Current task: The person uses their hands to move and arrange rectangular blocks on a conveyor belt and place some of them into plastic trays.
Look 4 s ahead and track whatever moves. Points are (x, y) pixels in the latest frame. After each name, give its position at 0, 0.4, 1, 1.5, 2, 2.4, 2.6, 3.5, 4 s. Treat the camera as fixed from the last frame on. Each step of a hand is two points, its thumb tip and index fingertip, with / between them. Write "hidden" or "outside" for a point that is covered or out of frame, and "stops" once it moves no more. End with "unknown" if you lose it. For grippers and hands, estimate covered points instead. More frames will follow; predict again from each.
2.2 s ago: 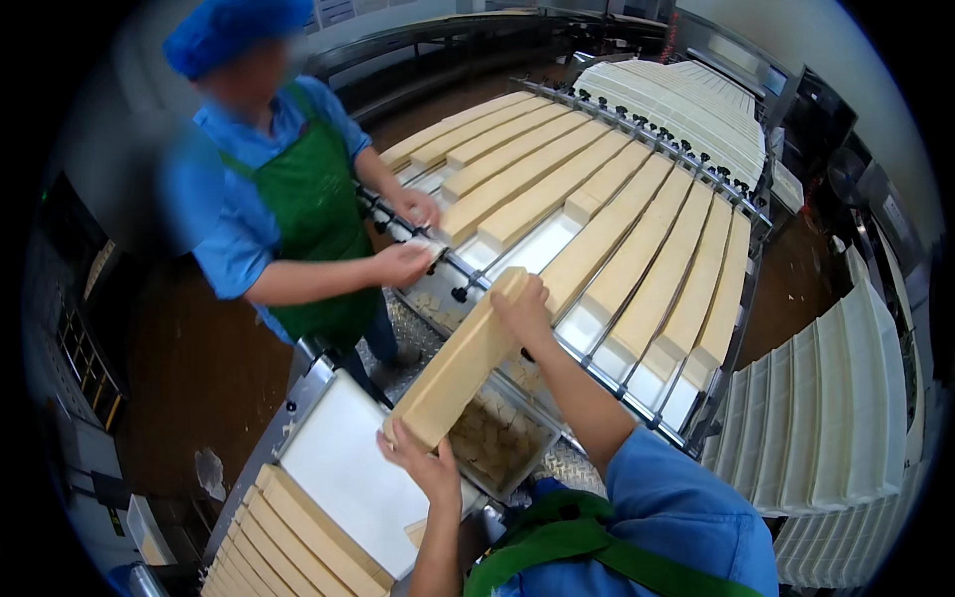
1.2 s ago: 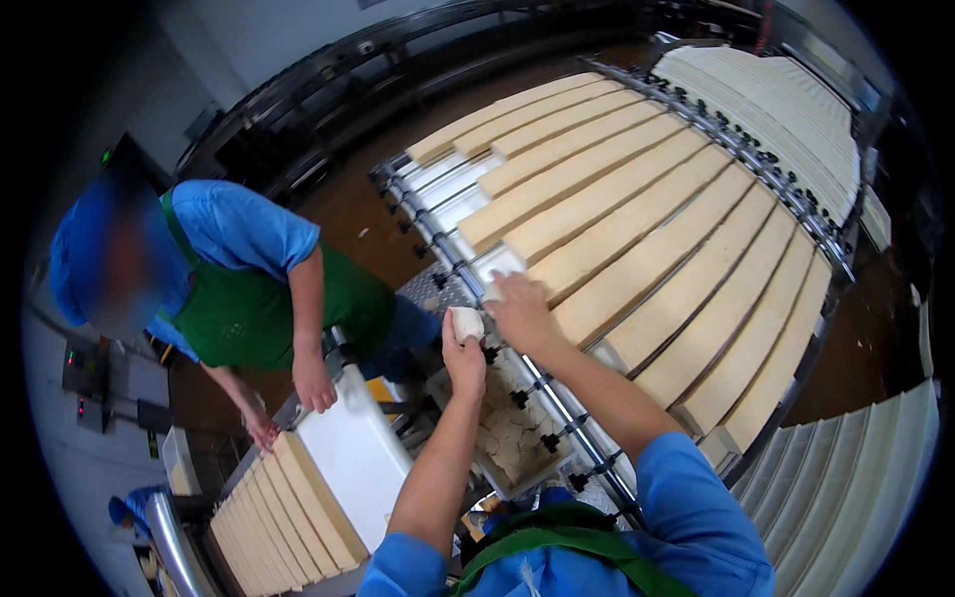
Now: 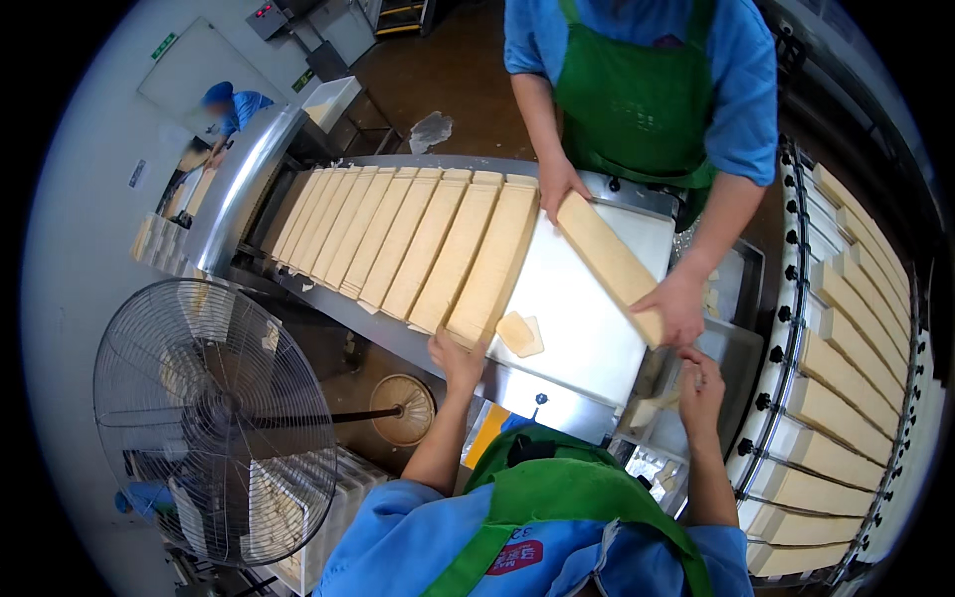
long beige block of stacked slices: (495, 266) (501, 253) (521, 268) (668, 331) (711, 571) (722, 575) (737, 576) (738, 571) (732, 567)
left hand: (478, 344)/(439, 326) (506, 341)/(469, 314) (513, 354)/(479, 318) (583, 350)/(579, 307) (614, 552)/(621, 572) (620, 554)/(628, 567) (635, 548)/(644, 565) (642, 533)/(649, 543) (649, 532)/(660, 548)
right hand: (689, 361)/(686, 353) (562, 275)/(575, 248) (544, 218)/(577, 201) (707, 316)/(745, 337) (740, 553)/(733, 559) (746, 550)/(744, 553) (748, 551)/(759, 560) (774, 531)/(780, 545) (758, 503)/(801, 496)

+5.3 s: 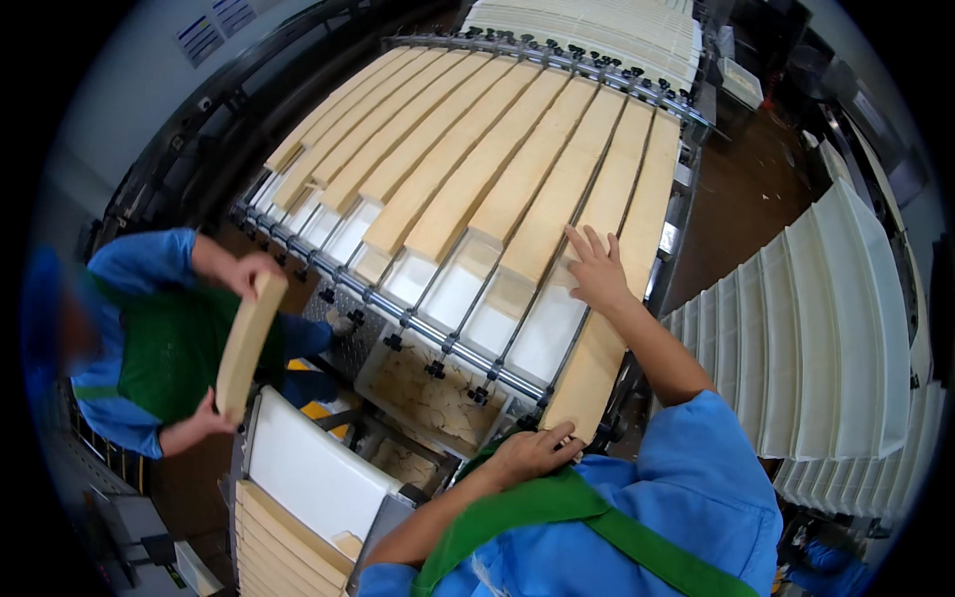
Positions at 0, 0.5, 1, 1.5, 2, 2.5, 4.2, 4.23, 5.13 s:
long beige block of stacked slices: (592, 366) (580, 362) (600, 336) (606, 319) (594, 343) (578, 330) (594, 320) (597, 316) (567, 360)
thin beige scrap slices: hidden (571, 259) (398, 368) hidden hidden hidden hidden hidden hidden
left hand: (558, 455)/(579, 441) (573, 456)/(581, 440) (565, 452)/(585, 437) (551, 444)/(564, 438) (406, 458)/(379, 437) (404, 469)/(383, 459) (396, 500)/(393, 493) (394, 503)/(391, 496) (356, 543)/(340, 557)
right hand: (574, 294)/(569, 273) (583, 273)/(588, 268) (452, 377)/(434, 335) (566, 411)/(560, 395) (557, 432)/(548, 419) (568, 405)/(563, 384) (598, 365)/(613, 330) (599, 361)/(617, 326) (290, 512)/(268, 489)

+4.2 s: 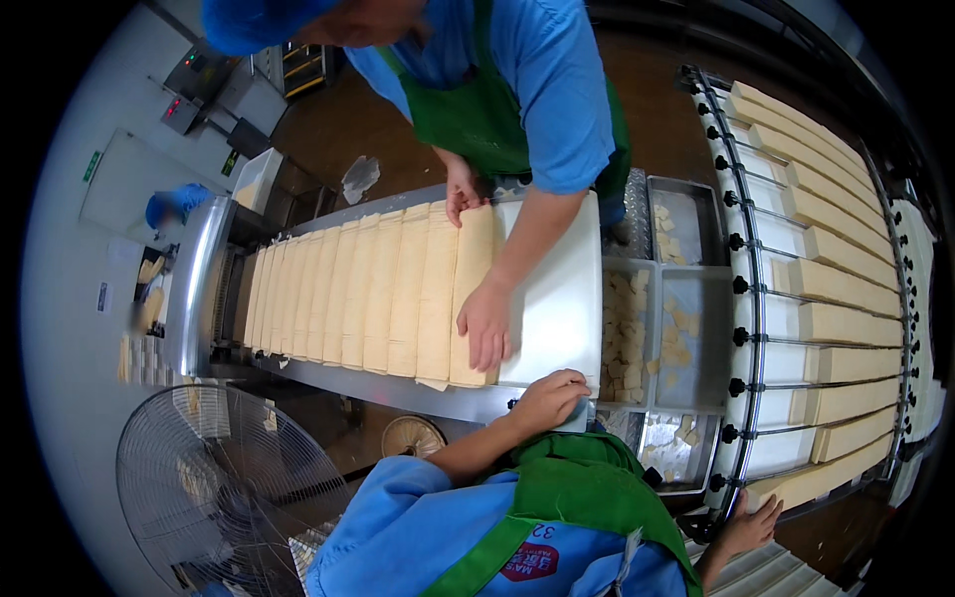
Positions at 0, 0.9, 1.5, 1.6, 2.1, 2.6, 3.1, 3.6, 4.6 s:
long beige block of stacked slices: (436, 298) (444, 284) (508, 281) (555, 273) (745, 420) (784, 463) (826, 457) (812, 450) (812, 447)
small beige end slice: hidden hidden hidden hidden hidden (701, 467) (737, 447) (665, 350) hidden
left hand: (577, 399)/(587, 393) (480, 366)/(442, 352) (489, 366)/(460, 331) (498, 362)/(473, 323) (648, 431)/(681, 391) (695, 481)/(727, 453) (726, 462)/(756, 444) (658, 385)/(665, 346) (440, 376)/(423, 364)
right hand: (748, 494)/(778, 495) (466, 276)/(476, 240) (515, 228)/(550, 204) (541, 232)/(583, 212) (786, 413)/(794, 427) (804, 436)/(805, 440) (764, 455)/(783, 437) (741, 464)/(742, 452) (641, 405)/(632, 393)

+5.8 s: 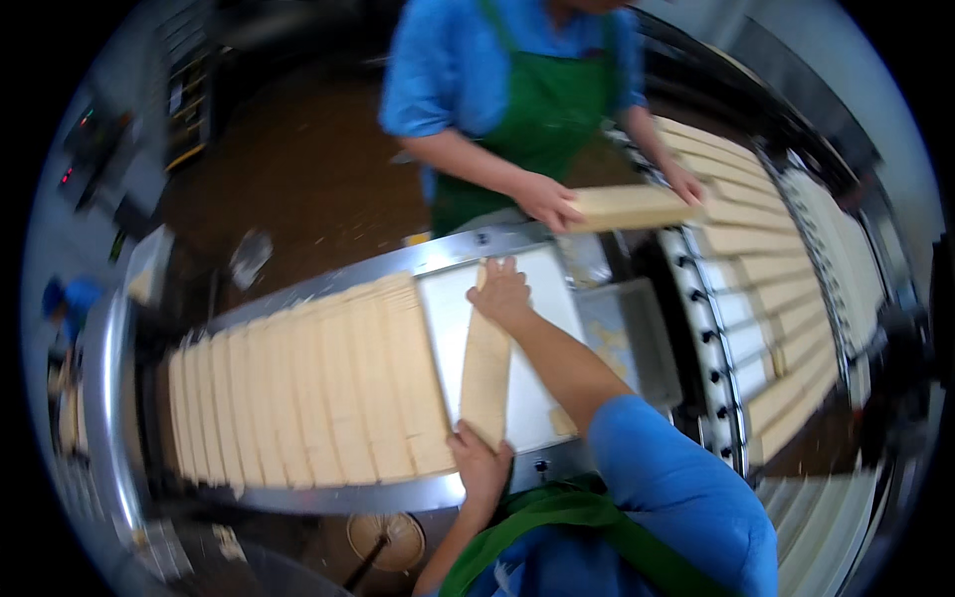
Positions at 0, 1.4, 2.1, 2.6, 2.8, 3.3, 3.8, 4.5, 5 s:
long beige block of stacked slices: (486, 358) (759, 340) (792, 333) (792, 332) (796, 333) (784, 332) (784, 333) (775, 333) (775, 333)
long beige block of stacked slices: hidden hidden hidden hidden hidden (443, 378) (452, 365) (461, 361) (552, 331)
left hand: (506, 440)/(462, 420) (716, 373)/(720, 338) (678, 361)/(675, 330) (603, 416)/(586, 394) (588, 429)/(574, 410) (459, 469)/(426, 463) (478, 440)/(440, 434) (516, 431)/(454, 425) (530, 420)/(486, 389)
right hand: (473, 292)/(496, 263) (761, 327)/(765, 330) (725, 350)/(720, 342) (726, 346)/(725, 337) (728, 344)/(735, 325) (726, 330)/(743, 317) (723, 331)/(737, 321) (422, 300)/(432, 270) (540, 288)/(572, 268)

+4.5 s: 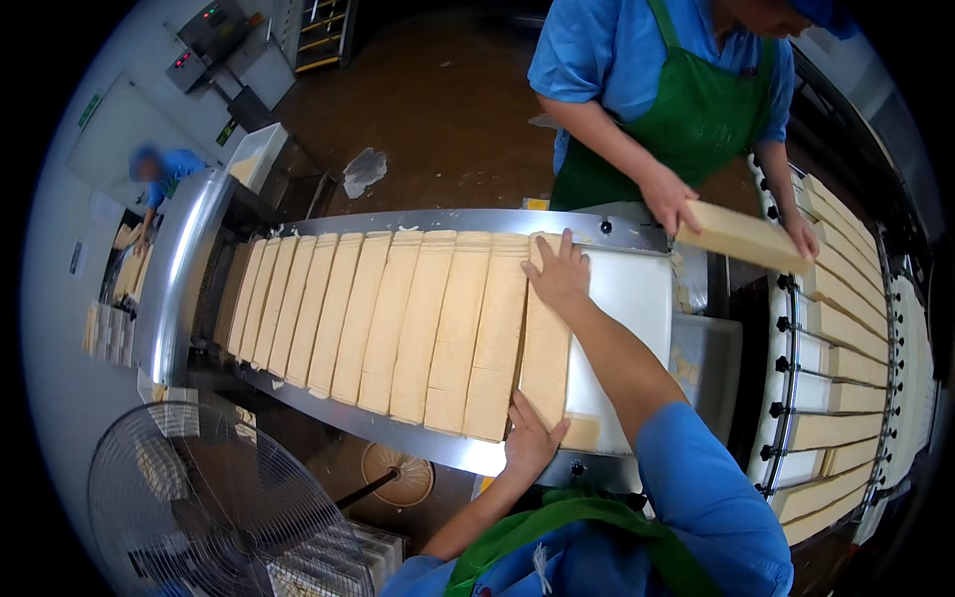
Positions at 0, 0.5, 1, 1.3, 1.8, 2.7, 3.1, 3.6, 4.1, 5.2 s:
long beige block of stacked slices: (546, 336) (642, 340) (777, 458) (787, 466) (809, 467) (822, 463) stops
long beige block of stacked slices: hidden hidden hidden hidden hidden (581, 348) (577, 344) (662, 354) (823, 393) (852, 399)
left hand: (568, 423)/(513, 394) (585, 417)/(557, 372) (726, 474)/(754, 435) (751, 496)/(775, 460) (767, 481)/(787, 455) (547, 437)/(512, 419) (572, 434)/(531, 406) (603, 429)/(570, 388) (738, 399)/(753, 355) (697, 393)/(697, 361)
right hand: (528, 264)/(546, 239) (644, 294)/(678, 286) (809, 448)/(807, 463) (813, 449)/(806, 456) (806, 454)/(818, 444) (669, 356)/(688, 328) (547, 270)/(560, 239) (646, 291)/(684, 275) (818, 375)/(823, 390) (789, 377)/(797, 366)

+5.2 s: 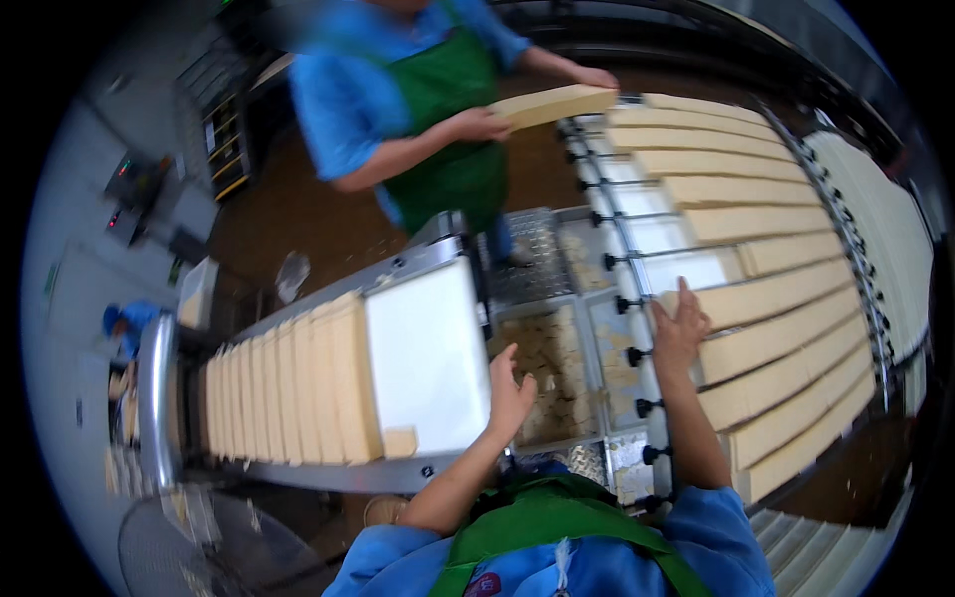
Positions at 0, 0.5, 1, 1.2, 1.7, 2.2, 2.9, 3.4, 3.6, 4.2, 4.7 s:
long beige block of stacked slices: (352, 376) (353, 376) (354, 371) (366, 372) (427, 353) (582, 304) (669, 270) (702, 270) (713, 268) stops
small beige end slice: hidden hidden hidden hidden hidden hidden (598, 273) (627, 278) (606, 271) hidden hidden
left hand: (528, 376)/(514, 346) (394, 446)/(367, 436) (410, 436)/(368, 426) (414, 437)/(372, 425) (433, 429)/(395, 402) (516, 353)/(495, 310) (606, 295)/(598, 246) (633, 294)/(631, 254) (597, 286)/(600, 251) (477, 416)/(463, 394) (493, 427)/(485, 398)
right hand: (657, 315)/(659, 299) (674, 308)/(675, 300) (399, 328)/(406, 298) (359, 320)/(368, 293) (441, 301)/(477, 272) (652, 267)/(686, 273) (724, 257)/(729, 264) (664, 256)/(675, 241) (633, 268)/(635, 252) (632, 275)/(634, 269) (632, 274)/(635, 267)

